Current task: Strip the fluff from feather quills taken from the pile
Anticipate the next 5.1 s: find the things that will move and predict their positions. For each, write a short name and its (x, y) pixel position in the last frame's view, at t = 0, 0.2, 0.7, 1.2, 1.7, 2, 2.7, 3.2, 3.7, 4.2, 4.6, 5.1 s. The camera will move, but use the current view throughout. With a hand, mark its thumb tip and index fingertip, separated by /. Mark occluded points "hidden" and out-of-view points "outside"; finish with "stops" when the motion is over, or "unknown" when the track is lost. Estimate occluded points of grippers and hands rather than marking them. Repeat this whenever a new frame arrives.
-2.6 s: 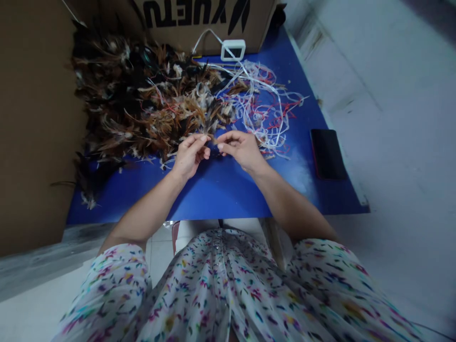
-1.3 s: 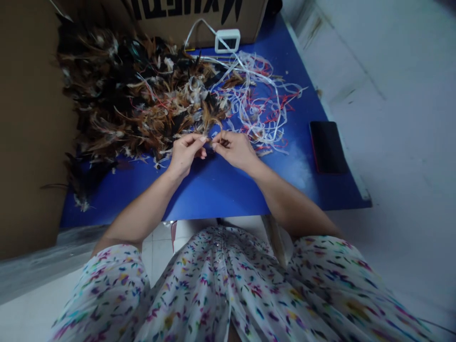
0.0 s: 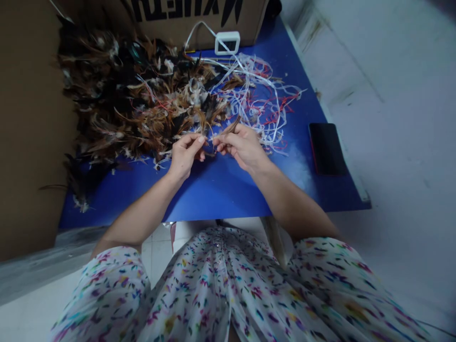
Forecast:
bunch of brown and black feathers: (207, 128) (208, 129) (209, 129) (214, 128) (219, 129) (227, 138) (228, 139) (229, 141) (229, 142) (228, 144) (229, 145) (203, 121)
left hand: (208, 137)/(204, 141) (210, 139)/(205, 142) (211, 139)/(207, 145) (213, 142)/(205, 147) (213, 146)/(207, 151) (218, 151)/(212, 158) (219, 152)/(213, 159) (220, 155)/(214, 161) (221, 154)/(215, 161) (221, 156)/(212, 164) (220, 156)/(213, 162) (205, 138)/(199, 144)
right hand: (216, 138)/(223, 134) (215, 140)/(221, 137) (207, 142)/(214, 136) (212, 139)/(215, 142) (218, 132)/(222, 135) (216, 138)/(225, 140) (214, 151)/(224, 148) (216, 152)/(225, 150) (216, 152)/(223, 151) (215, 155)/(225, 153) (218, 155)/(221, 152) (218, 157)/(218, 157)

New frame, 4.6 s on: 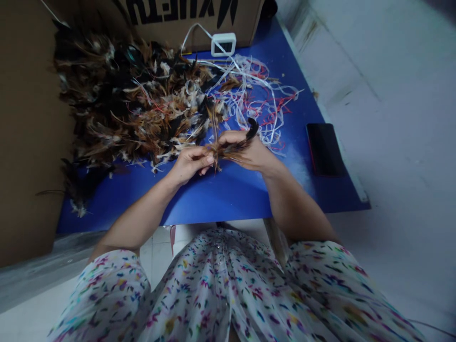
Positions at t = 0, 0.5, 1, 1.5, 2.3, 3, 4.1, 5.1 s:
bunch of brown and black feathers: (225, 148) (199, 124) (194, 123) (192, 121) (206, 129) (208, 131) stops
left hand: (217, 159)/(210, 165) (201, 141)/(196, 147) (198, 135)/(194, 142) (197, 132)/(192, 142) (210, 145)/(207, 152) (212, 146)/(209, 153) (212, 146)/(209, 155) (213, 148)/(210, 157)
right hand: (214, 159)/(218, 155) (216, 160)/(216, 159) (216, 164)/(215, 168) (217, 147)/(223, 145) (214, 136)/(221, 131) (214, 139)/(217, 138) stops

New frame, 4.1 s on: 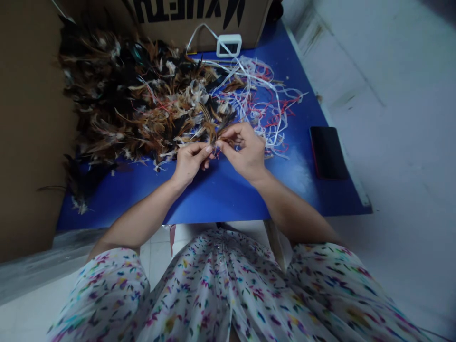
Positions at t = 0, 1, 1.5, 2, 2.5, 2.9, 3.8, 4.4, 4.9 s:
bunch of brown and black feathers: (214, 131) (215, 131) (215, 131) (216, 131) (218, 131) (215, 126) (194, 115) (201, 120) (209, 128)
short red thread: hidden hidden hidden hidden hidden (222, 152) (222, 152) (222, 138) (214, 149)
left hand: (217, 146)/(213, 154) (217, 147)/(214, 156) (218, 147)/(214, 156) (218, 148)/(215, 155) (221, 150)/(215, 157) (216, 147)/(210, 153) (201, 127)/(196, 136) (210, 135)/(203, 142) (214, 141)/(210, 148)
right hand: (218, 140)/(224, 139) (221, 140)/(223, 141) (218, 142)/(220, 144) (218, 144)/(221, 141) (235, 122)/(243, 118) (247, 112)/(249, 114) (230, 146)/(220, 141) (224, 140)/(224, 141) (219, 152)/(219, 152)

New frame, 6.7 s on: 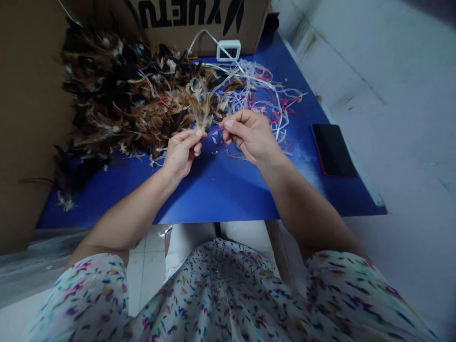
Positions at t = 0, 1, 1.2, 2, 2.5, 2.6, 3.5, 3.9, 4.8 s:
bunch of brown and black feathers: (201, 115) (212, 145) (222, 149) (215, 128) (214, 143) (220, 144) (217, 123) (221, 122) (224, 114)
left hand: (206, 130)/(204, 137) (211, 147)/(211, 152) (217, 154)/(218, 159) (209, 138)/(207, 145) (212, 146)/(212, 151) unknown
right hand: (217, 116)/(226, 127) (211, 140)/(213, 144) (213, 138)/(217, 141) (209, 139)/(216, 142) (210, 136)/(213, 142) (211, 137)/(219, 140) (207, 135)/(214, 138) (213, 134)/(220, 136) (216, 132)/(226, 132)

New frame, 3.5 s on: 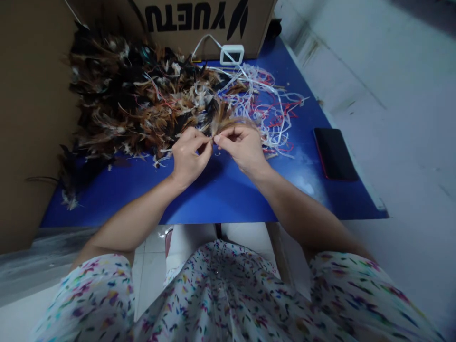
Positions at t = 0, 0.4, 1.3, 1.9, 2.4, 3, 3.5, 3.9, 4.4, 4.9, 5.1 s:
bunch of brown and black feathers: (221, 125) (225, 125) (229, 117) (229, 117) (228, 119) (224, 127) (223, 131) (221, 131) (214, 141) (216, 145) (216, 148)
left hand: (214, 139)/(213, 146) (217, 141)/(213, 149) (215, 124)/(219, 148) (214, 129)/(215, 143) (220, 137)/(214, 144) (214, 132)/(207, 139) (212, 128)/(205, 137) (210, 126)/(202, 134) (212, 127)/(204, 135) (222, 133)/(208, 137) (224, 134)/(209, 138)
right hand: (211, 137)/(217, 140) (217, 136)/(224, 139) (220, 134)/(230, 135) (219, 132)/(231, 133) (220, 135)/(231, 135) (217, 144)/(225, 142) (213, 144)/(223, 142) (211, 137)/(222, 140) (212, 138)/(218, 147) (214, 136)/(219, 141) (214, 137)/(220, 140)

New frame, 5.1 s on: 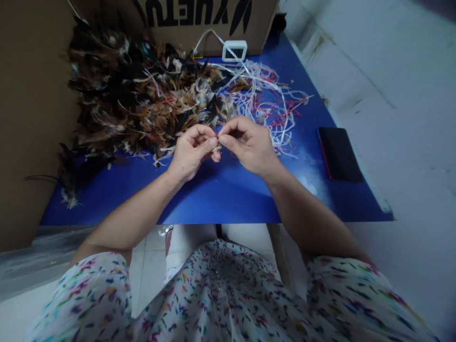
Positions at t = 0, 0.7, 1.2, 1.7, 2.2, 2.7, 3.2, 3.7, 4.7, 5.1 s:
bunch of brown and black feathers: (217, 147) (219, 156) (222, 161) (222, 157) (221, 156) (221, 154) (225, 151) (224, 152) (216, 146) (216, 146)
left hand: (226, 133)/(210, 137) (224, 148)/(211, 141) (224, 150)/(212, 139) (220, 146)/(220, 138) (219, 141)/(211, 143) (219, 140)/(211, 143) (221, 138)/(212, 141) (224, 139)/(214, 143) (218, 143)/(209, 142) (216, 146)/(207, 141)
right hand: (215, 136)/(221, 139) (219, 152)/(220, 137) (216, 153)/(222, 147) (216, 146)/(221, 148) (215, 140)/(220, 143) (216, 139)/(218, 138) (219, 135)/(224, 139) (216, 135)/(220, 143) (217, 142)/(214, 148) (218, 144)/(214, 146)

